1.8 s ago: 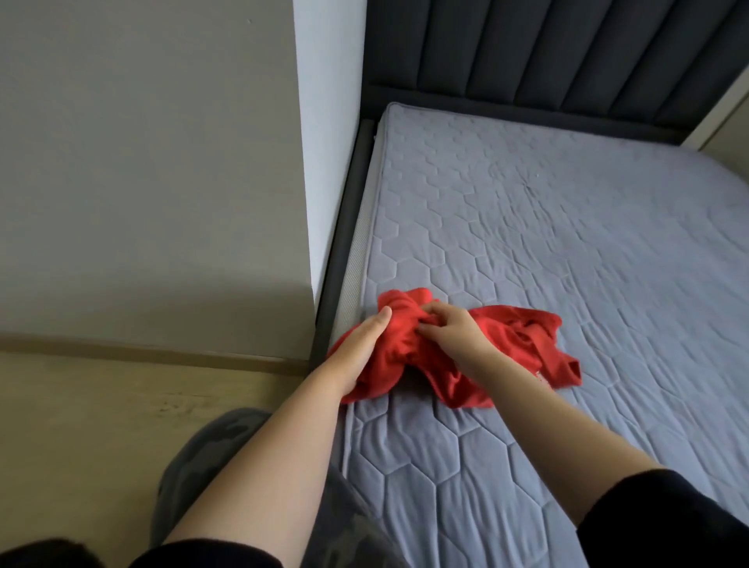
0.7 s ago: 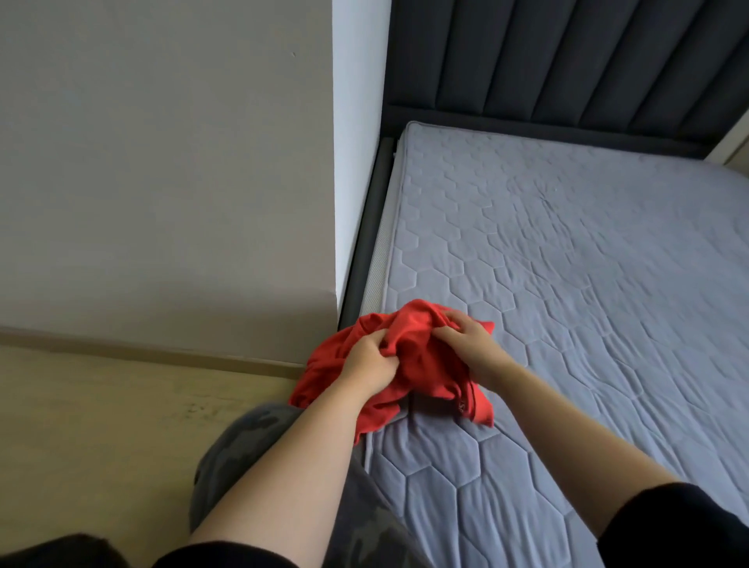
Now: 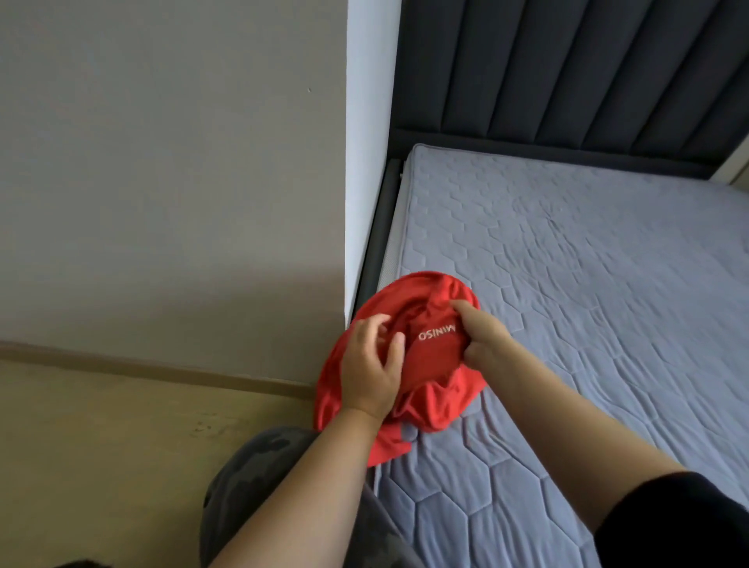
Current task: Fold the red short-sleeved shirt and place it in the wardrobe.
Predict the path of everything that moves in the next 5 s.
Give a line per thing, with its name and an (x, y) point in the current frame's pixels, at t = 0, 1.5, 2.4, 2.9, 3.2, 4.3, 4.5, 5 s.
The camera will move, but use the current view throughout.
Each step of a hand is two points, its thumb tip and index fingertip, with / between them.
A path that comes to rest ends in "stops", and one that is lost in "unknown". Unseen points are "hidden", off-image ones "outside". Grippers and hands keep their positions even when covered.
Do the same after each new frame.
red short-sleeved polo shirt: (419, 365) outside outside outside outside outside (13, 260) (373, 154)
left hand: (399, 330)/(388, 316) outside unknown
right hand: (438, 303)/(438, 308) outside outside outside outside (76, 15)/(116, 4) outside unknown

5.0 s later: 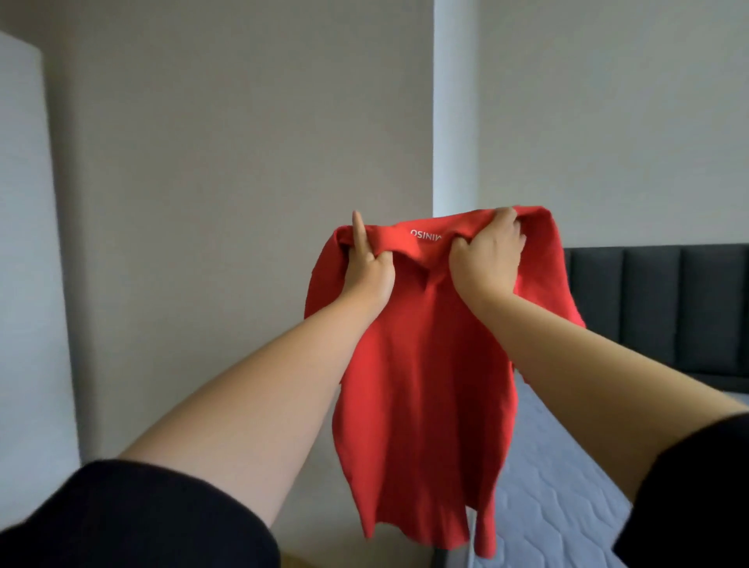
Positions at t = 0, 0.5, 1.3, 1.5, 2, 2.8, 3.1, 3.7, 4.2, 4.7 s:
red short-sleeved polo shirt: (427, 375) (544, 508) outside outside outside outside outside outside outside outside
left hand: (382, 238)/(352, 213) (499, 368)/(482, 340) outside/(503, 554) (490, 563)/(491, 552) (472, 529)/(467, 525) (447, 514)/(452, 509) (495, 517)/(494, 533) (514, 501)/(511, 487) outside/(549, 535) outside/(545, 538)
right hand: (470, 244)/(488, 224) (551, 366)/(567, 349) outside outside outside outside (562, 527)/(562, 551) (568, 490)/(566, 493) (597, 534)/(599, 538) (656, 557)/outside

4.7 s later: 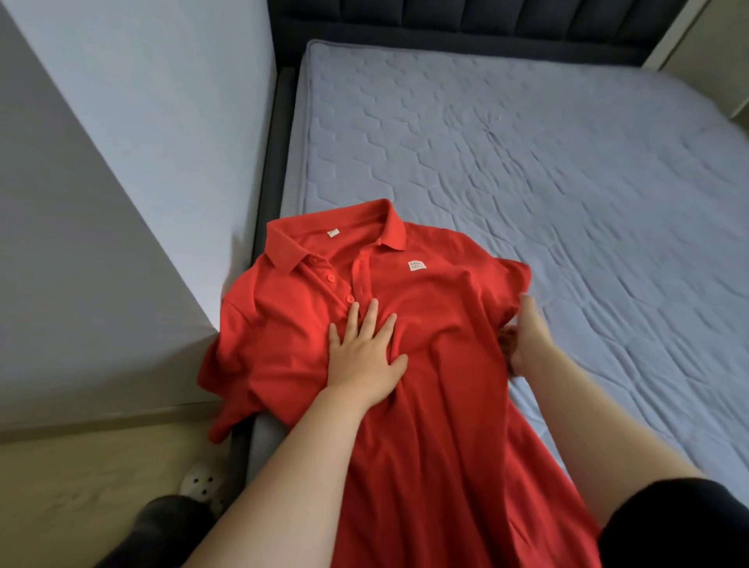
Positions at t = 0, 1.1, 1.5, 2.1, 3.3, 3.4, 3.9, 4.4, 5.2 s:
red short-sleeved polo shirt: (410, 410) (411, 423) (404, 403) (378, 396) (402, 424) (402, 422) (409, 439) (408, 443) (408, 464)
left hand: (405, 351)/(392, 308) (401, 341)/(393, 317) (380, 316)/(368, 276) (298, 330)/(300, 305) (279, 401)/(285, 403) (279, 394)/(280, 384) (262, 453)/(267, 434) (235, 433)/(247, 433) (294, 502)/(297, 486)
right hand: (514, 292)/(493, 323) (545, 295)/(564, 266) (484, 268)/(481, 259) (348, 297)/(354, 270) (370, 450)/(376, 407) (365, 448)/(372, 406) (360, 455)/(366, 405) (369, 498)/(374, 443) (387, 526)/(396, 463)

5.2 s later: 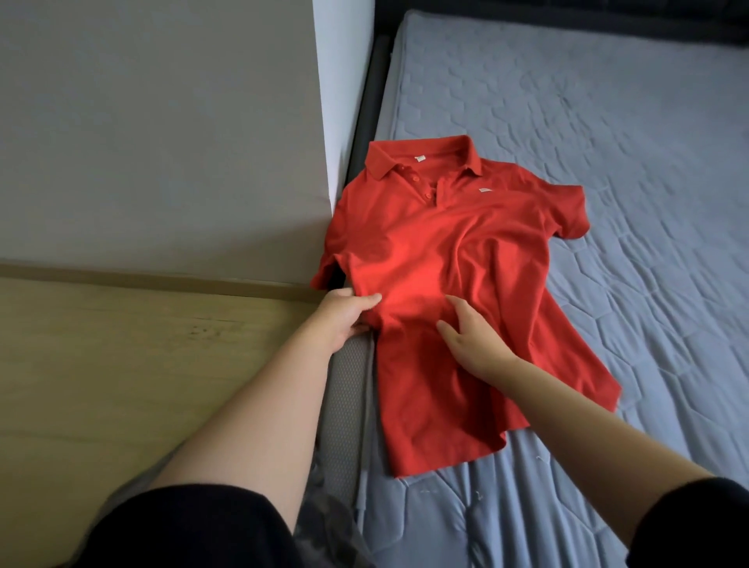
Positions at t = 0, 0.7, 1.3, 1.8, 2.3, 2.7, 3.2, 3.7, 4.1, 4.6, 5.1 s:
red short-sleeved polo shirt: (456, 287) (443, 300) (458, 300) (465, 299) (471, 310) (471, 317) (471, 323) (466, 324) stops
left hand: (378, 297)/(380, 291) (337, 355)/(323, 321) (452, 413)/(473, 399) (469, 424)/(484, 425) (463, 458)/(487, 468) (455, 463)/(476, 473) (460, 476)/(484, 490) (451, 434)/(462, 443) (363, 369)/(351, 370) (398, 417)/(387, 413) (378, 431)/(360, 443)
right hand: (437, 322)/(447, 295) (473, 376)/(481, 338) (653, 352)/(637, 345) (618, 388)/(630, 380) (646, 440)/(643, 413) (711, 437)/(694, 441) (675, 473)/(679, 476) (540, 404)/(562, 375) (422, 369)/(448, 337) (420, 370)/(445, 338) (430, 370)/(451, 339)

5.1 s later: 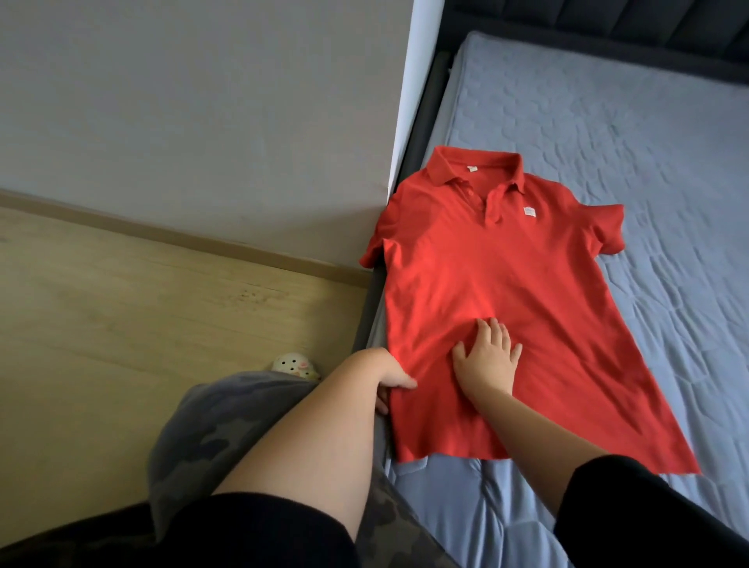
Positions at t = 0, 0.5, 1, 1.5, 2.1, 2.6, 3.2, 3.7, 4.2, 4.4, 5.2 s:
red short-sleeved polo shirt: (497, 305) (498, 309) (494, 299) (494, 296) (494, 289) (478, 286) (483, 286) (492, 293) (492, 303) (491, 304) (485, 306)
left hand: (412, 383)/(395, 392) (392, 273)/(401, 275) (386, 251)/(383, 249) (365, 234)/(370, 237) (413, 254)/(417, 257) (402, 246)/(407, 252) (423, 249)/(422, 248) (432, 252)/(420, 233) (511, 282)/(495, 252) (514, 291)/(506, 258) (511, 293)/(504, 261)
right hand: (461, 343)/(482, 320) (444, 276)/(462, 257) (442, 282)/(459, 263) (442, 282)/(459, 264) (464, 272)/(459, 264) (443, 206)/(444, 212) (461, 221)/(459, 218) (451, 252)/(456, 231) (579, 251)/(586, 255) (602, 248)/(589, 269) (601, 218)/(606, 226)

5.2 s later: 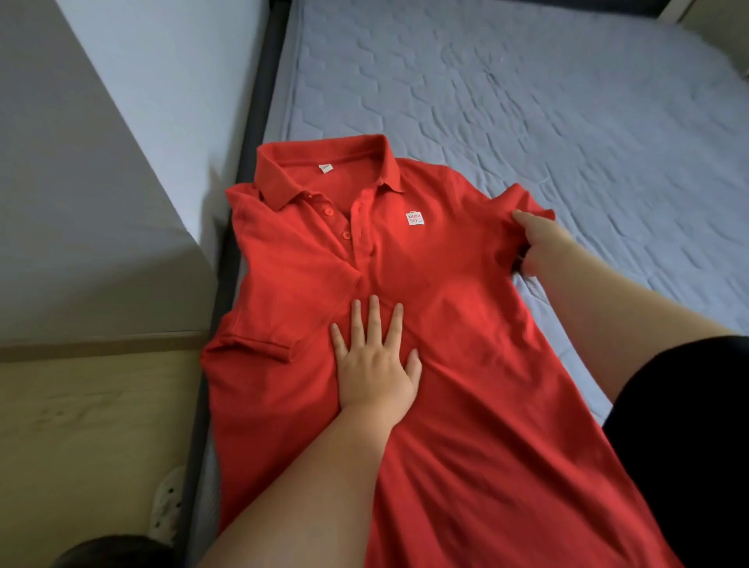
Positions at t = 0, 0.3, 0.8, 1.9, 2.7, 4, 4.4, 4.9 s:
red short-sleeved polo shirt: (386, 369) (385, 368) (388, 366) (372, 348) (363, 345) (394, 408) (391, 399) (384, 392)
left hand: (414, 349)/(396, 300) (414, 349)/(396, 301) (418, 296)/(397, 253) (350, 288)/(321, 242) (267, 251)/(245, 214) (239, 320)/(253, 293) (311, 284)/(289, 265) (304, 278)/(284, 241)
right hand: (506, 209)/(513, 217) (464, 275)/(455, 249) (455, 307)/(463, 273) (367, 298)/(367, 257) (390, 229)/(386, 234) (498, 277)/(489, 283) (439, 259)/(437, 244) (427, 233)/(435, 215)

